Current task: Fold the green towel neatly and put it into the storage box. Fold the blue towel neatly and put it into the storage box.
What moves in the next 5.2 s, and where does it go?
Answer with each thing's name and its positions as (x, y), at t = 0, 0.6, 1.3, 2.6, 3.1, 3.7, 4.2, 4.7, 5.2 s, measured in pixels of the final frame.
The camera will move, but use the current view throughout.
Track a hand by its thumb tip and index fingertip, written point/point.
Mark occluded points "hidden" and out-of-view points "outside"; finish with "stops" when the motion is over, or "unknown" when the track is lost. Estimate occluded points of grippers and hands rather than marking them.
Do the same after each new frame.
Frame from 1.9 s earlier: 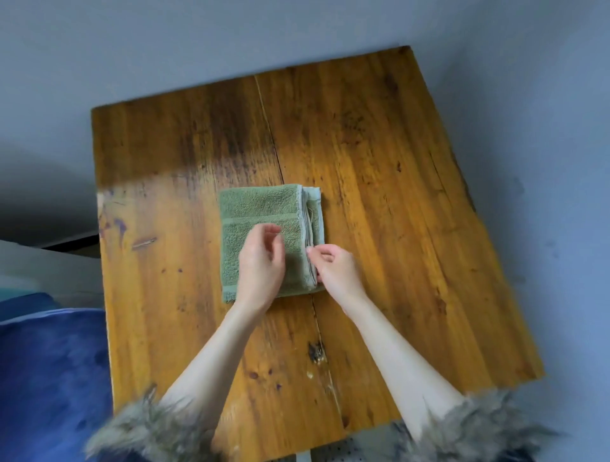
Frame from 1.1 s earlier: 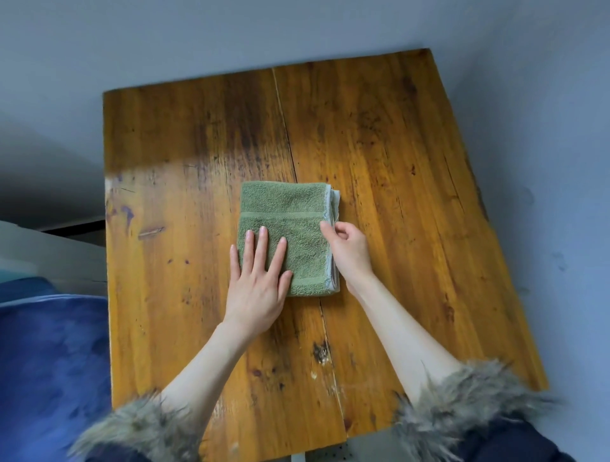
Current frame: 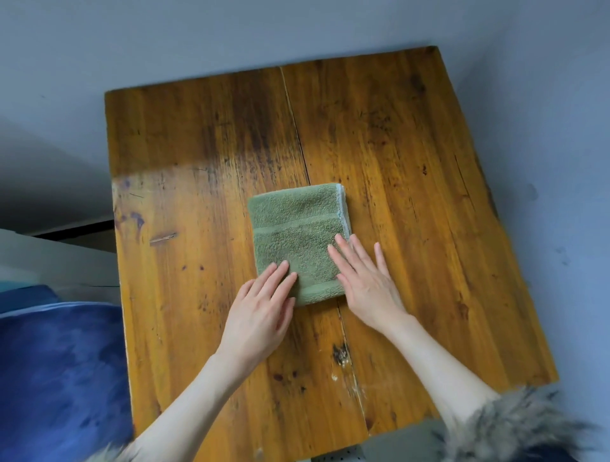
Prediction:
green towel: (300, 243) (313, 253) (282, 304) outside outside outside outside outside outside
left hand: (292, 297)/(293, 275) (269, 222)/(265, 210) (233, 303)/(238, 293) outside outside outside outside outside outside
right hand: (342, 272)/(331, 242) (353, 271)/(350, 281) (328, 303)/(328, 287) outside outside outside outside outside outside

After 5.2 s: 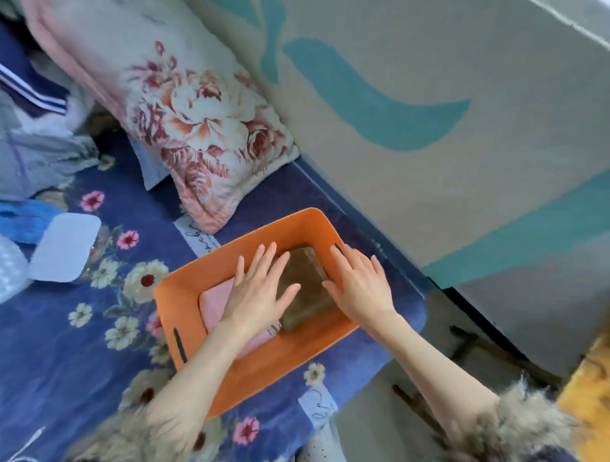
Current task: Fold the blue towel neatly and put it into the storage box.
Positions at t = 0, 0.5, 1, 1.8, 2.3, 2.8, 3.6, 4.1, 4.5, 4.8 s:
left hand: (299, 280)/(286, 246) outside unknown
right hand: (325, 280)/(332, 243) outside unknown

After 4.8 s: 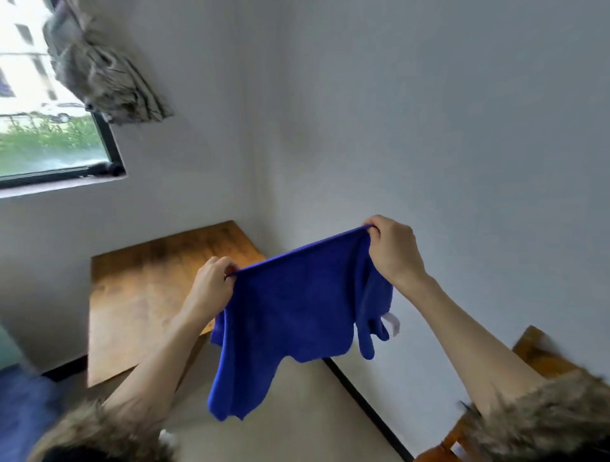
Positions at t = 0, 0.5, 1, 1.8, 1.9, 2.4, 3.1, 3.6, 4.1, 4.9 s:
blue towel: (297, 305) (155, 298) (142, 284) (170, 279) (170, 276) (181, 280) (191, 294) (180, 296) (183, 296) (172, 297)
left hand: (226, 277)/(236, 274) (75, 279)/(80, 277) (73, 282)/(74, 284) (122, 262)/(124, 264) (126, 257)/(127, 260) (135, 270)/(138, 268) (119, 298)/(120, 297) (74, 289)/(75, 289) (118, 296)/(114, 293) (210, 279)/(210, 276)
right hand: (379, 225)/(364, 226) (234, 207)/(239, 216) (225, 229)/(217, 229) (224, 228)/(224, 231) (225, 228)/(226, 231) (213, 244)/(216, 240) (160, 296)/(168, 287) (160, 295)/(167, 285) (161, 295)/(167, 285) (235, 268)/(243, 264)

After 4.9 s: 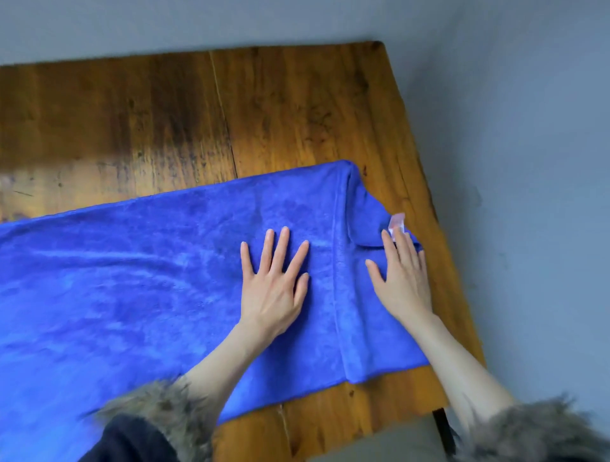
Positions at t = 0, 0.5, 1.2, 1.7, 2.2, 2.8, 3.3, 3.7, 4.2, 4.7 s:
blue towel: (205, 300) (234, 295) (232, 295) (234, 289) (234, 289) (293, 251) (336, 284) (324, 280) (383, 273) (237, 342)
left hand: (300, 274)/(298, 247) (301, 274)/(297, 245) (302, 274)/(297, 244) (302, 275)/(297, 243) (302, 275)/(296, 245) (429, 245)/(460, 238) (448, 224)/(448, 228) (403, 141)/(408, 142) (474, 59)/(476, 62) (151, 120)/(182, 119)
right hand: (371, 260)/(384, 235) (426, 199)/(420, 192) (407, 188)/(410, 166) (397, 221)/(410, 193) (405, 294)/(415, 267) (476, 299)/(472, 297) (498, 305)/(498, 305) (506, 302)/(503, 300) outside (444, 431)/(446, 459)

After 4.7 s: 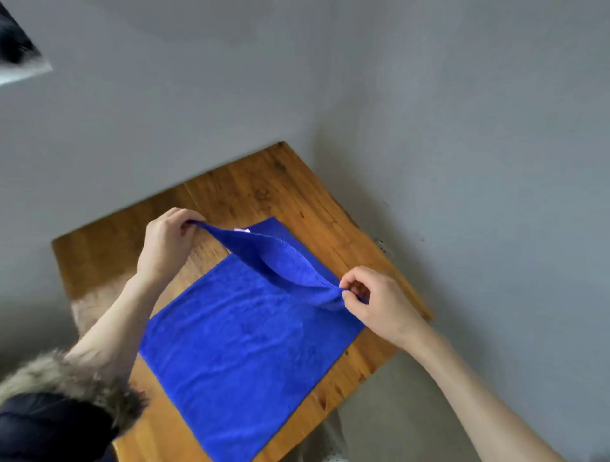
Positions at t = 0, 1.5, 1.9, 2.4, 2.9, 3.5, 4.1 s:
blue towel: (257, 324) (229, 300) (226, 308) (234, 311) (232, 311) (217, 267) (192, 286)
left hand: (188, 225)/(200, 220) (162, 428)/(161, 419) (126, 414)/(131, 402) (153, 444)/(155, 432) (146, 441)/(149, 434) (32, 319)/(38, 306) outside
right hand: (343, 292)/(340, 295) (282, 341)/(278, 339) (300, 336)/(302, 337) (311, 375)/(309, 362) (328, 366)/(313, 366) (304, 227)/(294, 225) (282, 173)/(265, 175)

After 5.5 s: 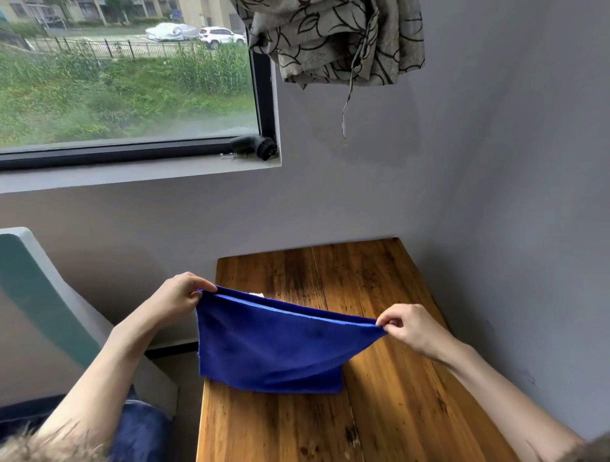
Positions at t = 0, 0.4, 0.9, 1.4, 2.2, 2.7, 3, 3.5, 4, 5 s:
blue towel: (278, 343) (302, 327) (304, 308) (321, 330) (300, 378) (303, 376) (313, 369) (324, 341) (323, 351) (303, 265)
left hand: (194, 288)/(214, 287) (205, 269)/(221, 273) (202, 260)/(217, 267) (229, 272)/(236, 278) (289, 295)/(294, 298) (289, 320)/(290, 313) (295, 317)/(292, 315) (213, 290)/(211, 290) (216, 313)/(229, 317) (204, 220)/(209, 217)
right hand: (384, 325)/(375, 326) (404, 277)/(397, 279) (410, 271)/(406, 266) (427, 262)/(413, 261) (290, 331)/(285, 320) (293, 324)/(290, 326) (305, 322)/(302, 322) (395, 280)/(401, 300) (404, 304)/(400, 312) (408, 214)/(402, 210)

